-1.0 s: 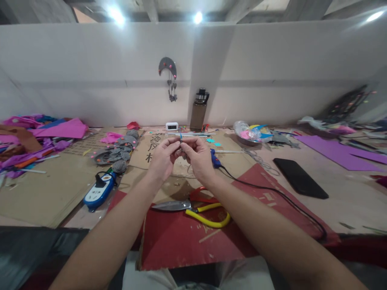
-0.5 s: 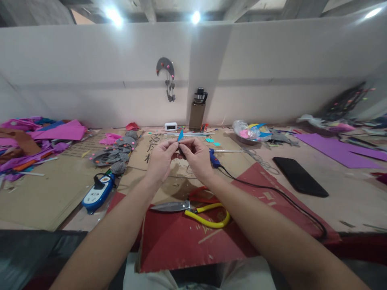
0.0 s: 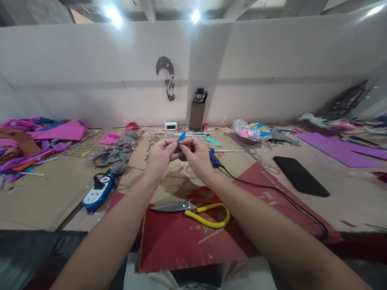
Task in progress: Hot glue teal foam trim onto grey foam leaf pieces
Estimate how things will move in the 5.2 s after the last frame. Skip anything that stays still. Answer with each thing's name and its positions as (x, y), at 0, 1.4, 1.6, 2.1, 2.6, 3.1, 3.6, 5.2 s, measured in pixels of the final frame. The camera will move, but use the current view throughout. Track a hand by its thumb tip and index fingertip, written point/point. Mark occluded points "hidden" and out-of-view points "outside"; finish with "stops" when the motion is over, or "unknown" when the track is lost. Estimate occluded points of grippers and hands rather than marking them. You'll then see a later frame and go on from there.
grey foam crescent with teal tip and string: (180, 145) (163, 144) (163, 144) (164, 147) (167, 149) (167, 151) (168, 150) hidden
blue hot glue gun: (212, 154) (212, 154) (212, 154) (212, 154) (207, 148) (199, 141) (194, 146) (194, 144)
left hand: (178, 142)/(177, 143) (155, 136)/(152, 137) (155, 137)/(153, 137) (158, 136)/(155, 141) (162, 139)/(159, 143) (161, 140)/(159, 145) (163, 140)/(161, 145) unknown
right hand: (181, 145)/(181, 144) (183, 147)/(181, 154) (176, 155)/(173, 171) (197, 145)/(198, 148) unknown

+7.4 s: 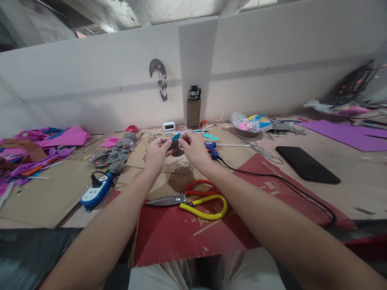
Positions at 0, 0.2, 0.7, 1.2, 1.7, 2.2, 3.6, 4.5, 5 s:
grey foam crescent with teal tip and string: (175, 146) (176, 145) (177, 146) (176, 148) (175, 152) (175, 155) (166, 141) (130, 126) (122, 124)
right hand: (180, 139)/(181, 142) (181, 138)/(182, 140) (182, 138)/(181, 141) (181, 139)/(182, 143) (178, 142)/(183, 146) (172, 144)/(178, 142) (178, 144)/(180, 141) (187, 134)/(187, 139) (195, 150)/(198, 146)

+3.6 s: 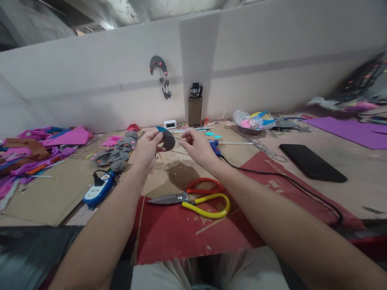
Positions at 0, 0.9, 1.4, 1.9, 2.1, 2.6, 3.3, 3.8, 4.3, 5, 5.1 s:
grey foam crescent with teal tip and string: (167, 139) (131, 124) (123, 122) (174, 135) (176, 136) (165, 137) stops
blue hot glue gun: (213, 146) (213, 146) (213, 146) (213, 146) (213, 146) (213, 146) (204, 128) (180, 122) (178, 125) (181, 126) (181, 126)
right hand: (179, 142)/(182, 139) (189, 131)/(189, 136) (197, 148)/(200, 144) (174, 141)/(180, 137) (176, 143)/(180, 139) (206, 131)/(210, 134) (204, 141)/(203, 138) (184, 138)/(182, 132) stops

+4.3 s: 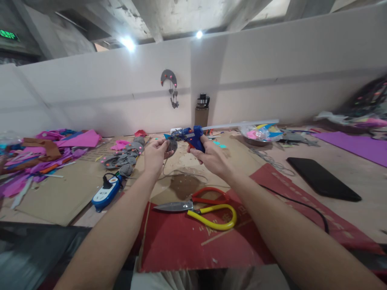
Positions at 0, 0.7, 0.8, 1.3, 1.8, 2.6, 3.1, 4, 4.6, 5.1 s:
grey foam crescent with teal tip and string: (172, 144) (170, 144) (170, 144) (167, 141) (169, 141) (182, 147) (184, 148) (186, 151) (185, 150) (182, 150)
blue hot glue gun: (191, 135) (192, 136) (192, 136) (200, 133) (209, 152) (214, 152) stops
left hand: (171, 140)/(170, 141) (169, 140)/(169, 140) (169, 139)/(169, 140) (165, 137)/(164, 139) (169, 138)/(168, 137) (182, 144)/(182, 142) (184, 144)/(183, 144) (186, 145)/(187, 148) (185, 145)/(184, 148) (183, 144)/(179, 147)
right hand: (190, 148)/(189, 143) (191, 149)/(190, 143) (191, 148)/(190, 142) (197, 145)/(198, 141) (208, 152)/(213, 151) (187, 142)/(189, 144) (189, 141)/(187, 143) (190, 146)/(196, 147) (188, 147)/(194, 149) (184, 146)/(188, 151)

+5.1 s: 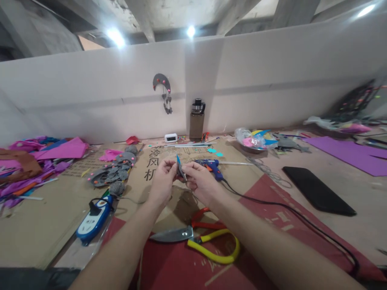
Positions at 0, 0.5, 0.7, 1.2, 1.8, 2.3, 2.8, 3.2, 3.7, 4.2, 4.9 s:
grey foam crescent with teal tip and string: (180, 169) (182, 168) (180, 167) (175, 166) (173, 164) (172, 167) (171, 166) (170, 166) (171, 166) (170, 166) (168, 164)
blue hot glue gun: (209, 166) (209, 166) (209, 166) (209, 166) (209, 166) (209, 166) (206, 156) (203, 147) (189, 157) stops
left hand: (180, 163)/(176, 164) (183, 165)/(184, 165) (182, 164)/(182, 164) (176, 163)/(174, 161) (174, 160)/(171, 162) (166, 157)/(164, 160) stops
right hand: (182, 167)/(187, 170) (181, 165)/(183, 167) (181, 165)/(181, 167) (179, 172)/(170, 167) (178, 177)/(169, 165) (187, 168)/(185, 163) unknown

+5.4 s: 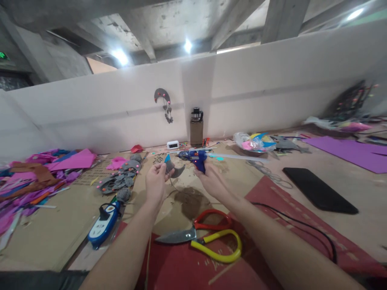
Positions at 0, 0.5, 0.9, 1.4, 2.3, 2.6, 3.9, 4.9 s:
grey foam crescent with teal tip and string: (171, 169) (171, 170) (171, 167) (177, 168) (175, 166) (175, 166) (177, 169) (186, 172)
blue hot glue gun: (197, 157) (212, 167) (214, 173) stops
left hand: (166, 162)/(166, 165) (167, 162)/(165, 165) (172, 166)/(170, 164) (176, 164)/(173, 164) (175, 166)/(173, 165) (175, 165)/(173, 162) (175, 166)/(172, 166) (181, 168)/(177, 168)
right hand: (195, 168)/(194, 167) (213, 168)/(217, 168) (173, 173)/(177, 167) (182, 166)/(180, 165) (178, 170)/(174, 168) (179, 171)/(174, 168) (185, 168)/(182, 166) (189, 163)/(187, 165)

